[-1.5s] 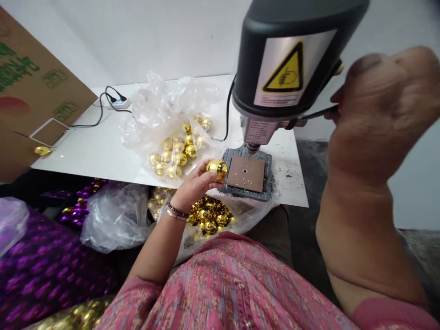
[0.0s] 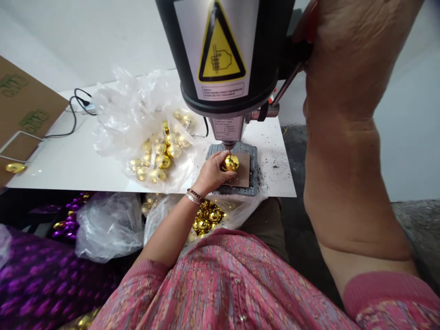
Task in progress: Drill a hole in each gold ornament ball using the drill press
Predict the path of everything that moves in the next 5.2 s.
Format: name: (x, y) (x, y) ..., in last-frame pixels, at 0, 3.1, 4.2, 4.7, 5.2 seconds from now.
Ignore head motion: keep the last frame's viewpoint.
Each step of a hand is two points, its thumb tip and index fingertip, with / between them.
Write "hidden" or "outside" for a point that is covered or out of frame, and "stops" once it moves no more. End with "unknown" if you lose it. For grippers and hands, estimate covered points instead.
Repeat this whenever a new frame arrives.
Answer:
gold ornament ball: hidden (168, 167) (229, 162) stops
left hand: (232, 173)/(231, 153) (166, 173)/(169, 157) (234, 170)/(228, 155) (236, 170)/(229, 155) (236, 170)/(232, 155)

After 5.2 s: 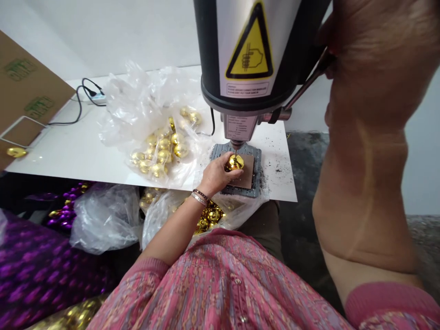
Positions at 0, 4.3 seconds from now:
right hand: outside/(354, 32) outside/(355, 21)

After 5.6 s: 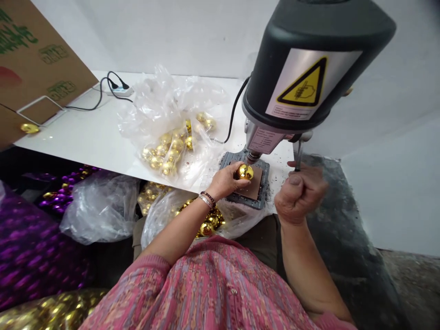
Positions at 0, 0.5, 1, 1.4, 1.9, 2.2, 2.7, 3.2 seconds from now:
gold ornament ball: (245, 172) (226, 197) hidden hidden hidden hidden hidden hidden
gold ornament ball: hidden hidden hidden hidden (218, 171) (234, 168) (243, 172) (244, 172)
drill press lever with red grip: (298, 159) (332, 137) (323, 140) (323, 139) (334, 110) (330, 111) (334, 109) (327, 155)
left hand: (246, 181)/(247, 166) (231, 210)/(230, 198) (189, 151)/(195, 144) (197, 150)/(194, 142) (221, 173)/(220, 167) (242, 172)/(233, 165) (246, 181)/(243, 162) (245, 182)/(244, 164)
right hand: (291, 176)/(287, 183) (385, 95)/(341, 125) (360, 118)/(337, 142) (352, 119)/(330, 142) (383, 37)/(369, 79) (395, 20)/(376, 63) (407, 5)/(403, 60) (327, 152)/(319, 158)

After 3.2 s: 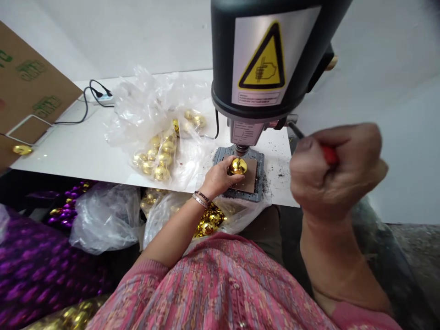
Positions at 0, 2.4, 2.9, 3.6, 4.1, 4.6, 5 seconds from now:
gold ornament ball: hidden (182, 173) (182, 173) (179, 169) (192, 172) (223, 168) (231, 167)
drill press lever with red grip: (309, 142) hidden hidden (301, 132) (302, 129) (315, 88) (313, 89)
clear plastic bag of gold balls: (155, 124) hidden (163, 126) stops

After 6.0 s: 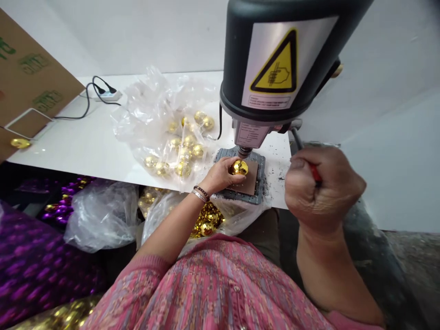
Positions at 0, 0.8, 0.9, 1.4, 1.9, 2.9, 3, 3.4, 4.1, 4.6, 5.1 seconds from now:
gold ornament ball: (183, 169) (183, 169) (183, 169) (183, 169) (180, 170) (202, 169) (211, 172) (229, 166) (238, 169) stops
drill press lever with red grip: (301, 151) (299, 144) (308, 130) (311, 129) (313, 128) (310, 125) (312, 119) (318, 96) (319, 97) (315, 140) (298, 150)
left hand: (243, 178)/(243, 164) (243, 177)/(244, 165) (244, 177)/(243, 166) (196, 180)/(199, 174) (182, 174)/(182, 168) (200, 164)/(199, 167) (215, 167)/(211, 168) (237, 168)/(231, 161) (241, 179)/(237, 159) (242, 179)/(241, 161) (242, 179)/(243, 163)
right hand: (297, 164)/(290, 164) (305, 157)/(293, 159) (335, 125)/(310, 141) unknown

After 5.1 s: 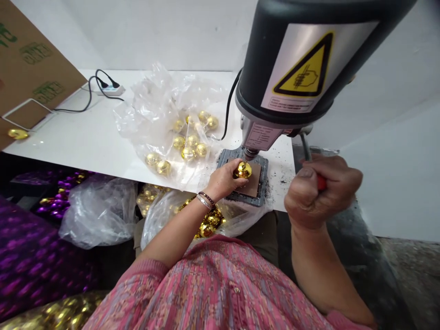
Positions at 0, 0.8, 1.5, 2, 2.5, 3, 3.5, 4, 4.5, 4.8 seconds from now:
gold ornament ball: hidden hidden hidden (190, 162) (209, 171) (226, 167) (237, 167) (242, 169) stops
drill press lever with red grip: (308, 154) (330, 129) (324, 131) (320, 132) (331, 112) (331, 102) (335, 100) (333, 102) (338, 116) (311, 154)
left hand: (245, 181)/(246, 164) (240, 186)/(239, 175) (182, 166)/(188, 163) (190, 168)/(190, 157) (210, 177)/(214, 153) (232, 172)/(226, 158) (239, 178)/(239, 161) (247, 176)/(244, 162) stops
right hand: (301, 174)/(299, 169) (393, 102)/(346, 124) unknown

